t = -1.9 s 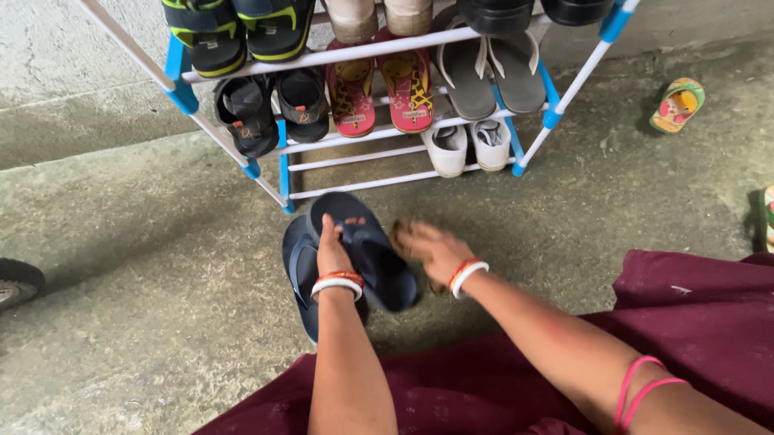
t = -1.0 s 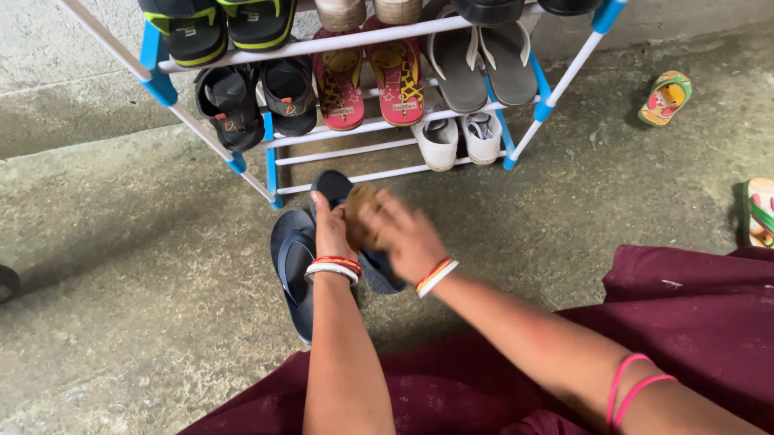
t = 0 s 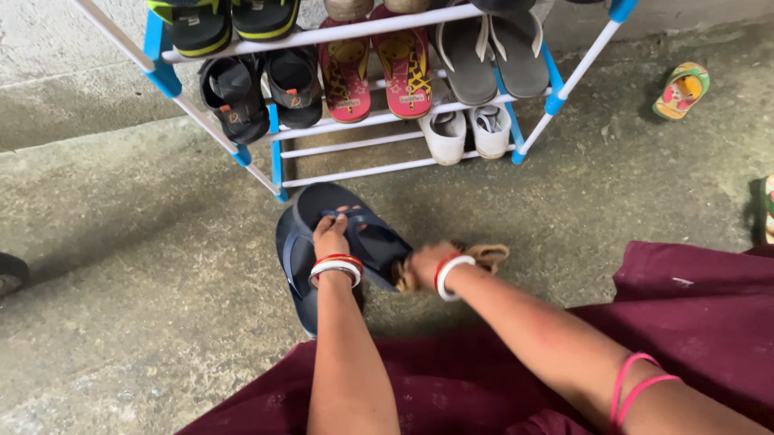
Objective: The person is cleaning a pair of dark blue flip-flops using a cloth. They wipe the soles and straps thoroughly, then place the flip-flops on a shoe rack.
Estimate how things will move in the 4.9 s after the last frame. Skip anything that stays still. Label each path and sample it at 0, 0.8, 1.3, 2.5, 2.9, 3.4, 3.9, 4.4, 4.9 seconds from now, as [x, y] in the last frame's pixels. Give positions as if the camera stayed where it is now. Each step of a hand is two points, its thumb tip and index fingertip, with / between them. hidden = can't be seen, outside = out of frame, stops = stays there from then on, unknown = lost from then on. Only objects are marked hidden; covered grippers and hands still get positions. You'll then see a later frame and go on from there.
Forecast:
dark blue flip-flop: [356, 237] [384, 223] [395, 220] [407, 220] [410, 225] [399, 226] [395, 226] [401, 227] [401, 228]
brown cloth: [438, 265] [402, 170] [443, 199] [444, 169] [417, 166] [425, 156] [458, 189] [462, 200] [431, 197]
left hand: [339, 208]/[345, 203] [382, 205]/[378, 200] [394, 206]/[388, 200] [412, 208]/[408, 201] [412, 209]/[410, 205] [401, 210]/[396, 206] [394, 208]/[393, 205] [397, 210]/[395, 206] [404, 212]/[401, 207]
right hand: [416, 274]/[410, 270] [430, 199]/[400, 168] [445, 219]/[420, 197] [455, 193]/[426, 168] [430, 197]/[407, 175] [443, 194]/[419, 169] [462, 214]/[440, 195] [463, 217]/[440, 200] [454, 222]/[428, 199]

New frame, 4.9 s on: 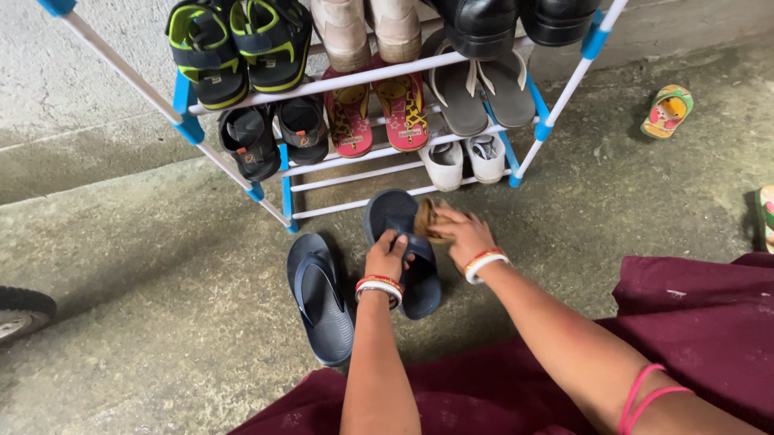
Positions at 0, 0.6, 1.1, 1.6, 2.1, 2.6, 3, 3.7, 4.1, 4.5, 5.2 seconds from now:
dark blue flip-flop: [405, 253] [407, 253] [407, 256] [394, 270] [353, 220] [316, 206] [300, 197] [315, 194] [311, 181] [310, 185] [325, 196]
brown cloth: [432, 221] [429, 218] [399, 209] [391, 205] [400, 216] [389, 205] [385, 200] [458, 162] [435, 167] [387, 196] [396, 220]
left hand: [406, 237]/[404, 232] [407, 236]/[406, 234] [405, 235]/[408, 235] [370, 228]/[387, 223] [292, 201]/[341, 185] [235, 206]/[302, 161] [198, 224]/[268, 169] [165, 243]/[245, 180] [169, 229]/[237, 195] [229, 181]/[275, 166] [264, 173]/[301, 163]
right hand: [455, 244]/[429, 223] [455, 238]/[427, 223] [425, 236]/[395, 216] [420, 234]/[395, 208] [420, 233]/[387, 210] [413, 230]/[375, 202] [410, 236]/[378, 202] [454, 193]/[434, 165] [449, 193]/[424, 175] [416, 218]/[377, 190] [413, 232]/[382, 207]

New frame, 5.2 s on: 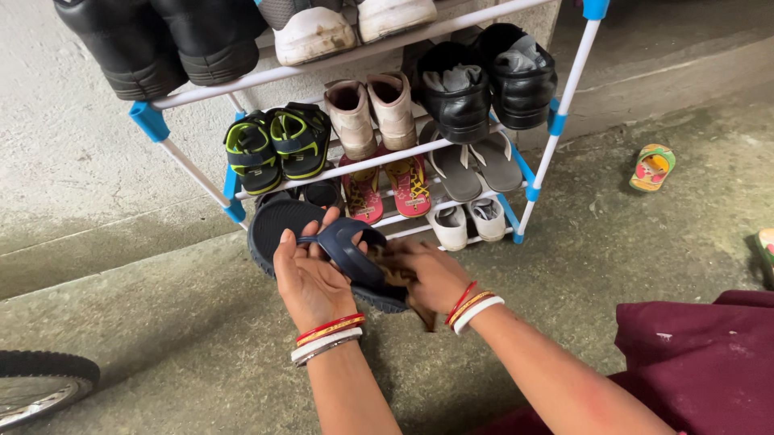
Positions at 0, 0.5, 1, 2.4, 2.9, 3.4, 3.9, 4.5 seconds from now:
dark blue flip-flop: [333, 254] [353, 252] [352, 259] [382, 281] [383, 281] [379, 284] [367, 280] [371, 286]
brown cloth: [397, 271] [386, 227] [388, 224] [405, 221] [407, 221] [404, 217] [416, 210] [414, 219]
left hand: [284, 238]/[313, 228] [345, 226]/[360, 225] [344, 234]/[352, 230] [379, 244]/[384, 241] [387, 244]/[380, 244] [383, 247]/[375, 247] [369, 243]/[371, 248] [373, 249]/[375, 254]
right hand: [412, 281]/[383, 261] [418, 258]/[384, 227] [421, 251]/[386, 220] [432, 249]/[391, 223] [428, 255]/[394, 222] [431, 248]/[395, 215] [441, 243]/[403, 217] [437, 247]/[400, 225]

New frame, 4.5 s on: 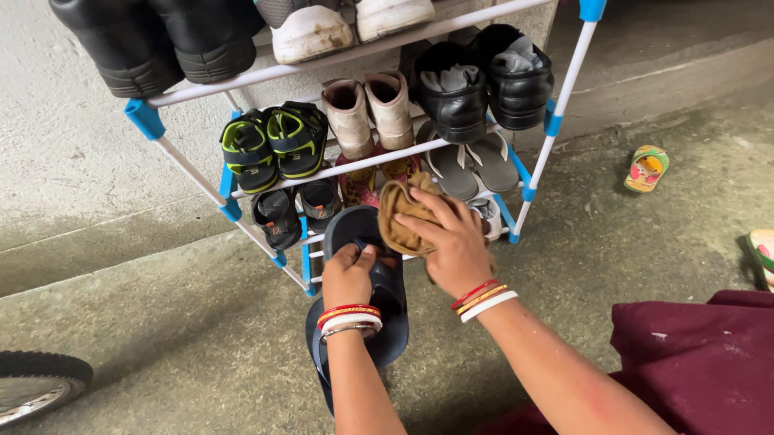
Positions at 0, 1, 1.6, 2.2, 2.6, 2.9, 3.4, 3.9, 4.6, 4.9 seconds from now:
dark blue flip-flop: [366, 284] [383, 289] [387, 293] [377, 295] [353, 278] [366, 276] [347, 259] [334, 249] [328, 246] [334, 257]
brown cloth: [411, 217] [417, 220] [410, 218] [399, 223] [423, 217] [403, 230] [375, 251] [363, 256] [377, 269] [402, 245]
left hand: [369, 248]/[371, 252] [392, 255]/[388, 262] [391, 264]/[389, 265] [378, 248]/[372, 249] [346, 242]/[357, 244] [361, 239]/[368, 245] [312, 229]/[352, 221] [295, 231]/[330, 214] [267, 244]/[311, 223] [274, 240]/[313, 221]
right hand: [434, 246]/[397, 223] [441, 244]/[405, 224] [433, 244]/[398, 226] [423, 247]/[390, 225] [436, 249]/[405, 224] [425, 258]/[393, 235] [399, 278]/[367, 250] [396, 279]/[365, 249] [388, 303]/[368, 275] [416, 267]/[390, 244]

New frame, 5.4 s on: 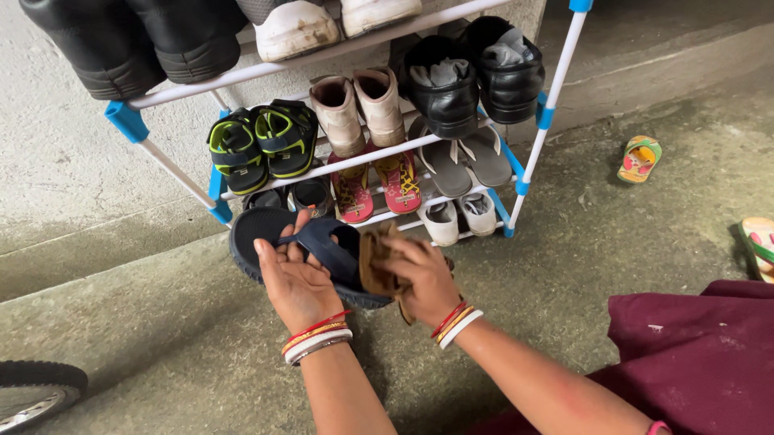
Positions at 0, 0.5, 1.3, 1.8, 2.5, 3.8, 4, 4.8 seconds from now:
dark blue flip-flop: [317, 255] [335, 256] [345, 247] [342, 253] [359, 266] [356, 268] [342, 260] [314, 262]
brown cloth: [385, 262] [391, 254] [411, 216] [402, 223] [409, 205] [399, 213] [404, 206] [384, 224]
left hand: [258, 246]/[291, 229] [297, 231]/[323, 226] [327, 229]/[333, 228] [332, 233]/[337, 231] [356, 234]/[365, 240] [356, 231]/[358, 241] [324, 225]/[338, 246] [257, 248]/[282, 256]
right hand: [407, 281]/[374, 261] [415, 274]/[385, 241] [435, 247]/[401, 214] [427, 251]/[392, 221] [425, 236]/[393, 212] [433, 237]/[383, 214] [435, 234]/[391, 211] [413, 251]/[374, 223]

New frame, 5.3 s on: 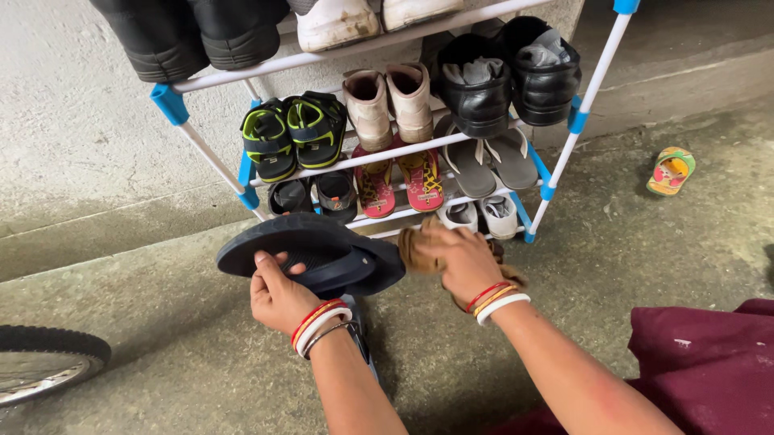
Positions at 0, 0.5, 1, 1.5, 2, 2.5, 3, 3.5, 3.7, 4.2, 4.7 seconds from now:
dark blue flip-flop: [314, 255] [337, 239] [346, 244] [337, 245] [337, 245] [339, 246] [336, 248] [378, 258] [383, 264] [396, 282] [360, 270]
brown cloth: [431, 248] [411, 248] [383, 259] [383, 255] [393, 259] [442, 224] [405, 265] [418, 204] [422, 220] [425, 206] [432, 257]
left hand: [257, 253]/[283, 253] [300, 228]/[327, 221] [297, 223]/[343, 216] [287, 228]/[311, 224] [278, 242]/[300, 229] [289, 238]/[305, 228] [296, 239]/[308, 227] [374, 239]/[376, 225] [377, 240]/[382, 228] [399, 250]/[399, 240] [359, 245]/[360, 238]
right hand: [448, 266]/[413, 248] [429, 270]/[395, 234] [405, 291]/[377, 260] [408, 279]/[382, 254] [413, 281]/[389, 266] [450, 250]/[432, 223] [435, 280]/[401, 264] [455, 235]/[413, 199] [449, 252]/[408, 224] [448, 236]/[410, 201] [443, 278]/[418, 263]

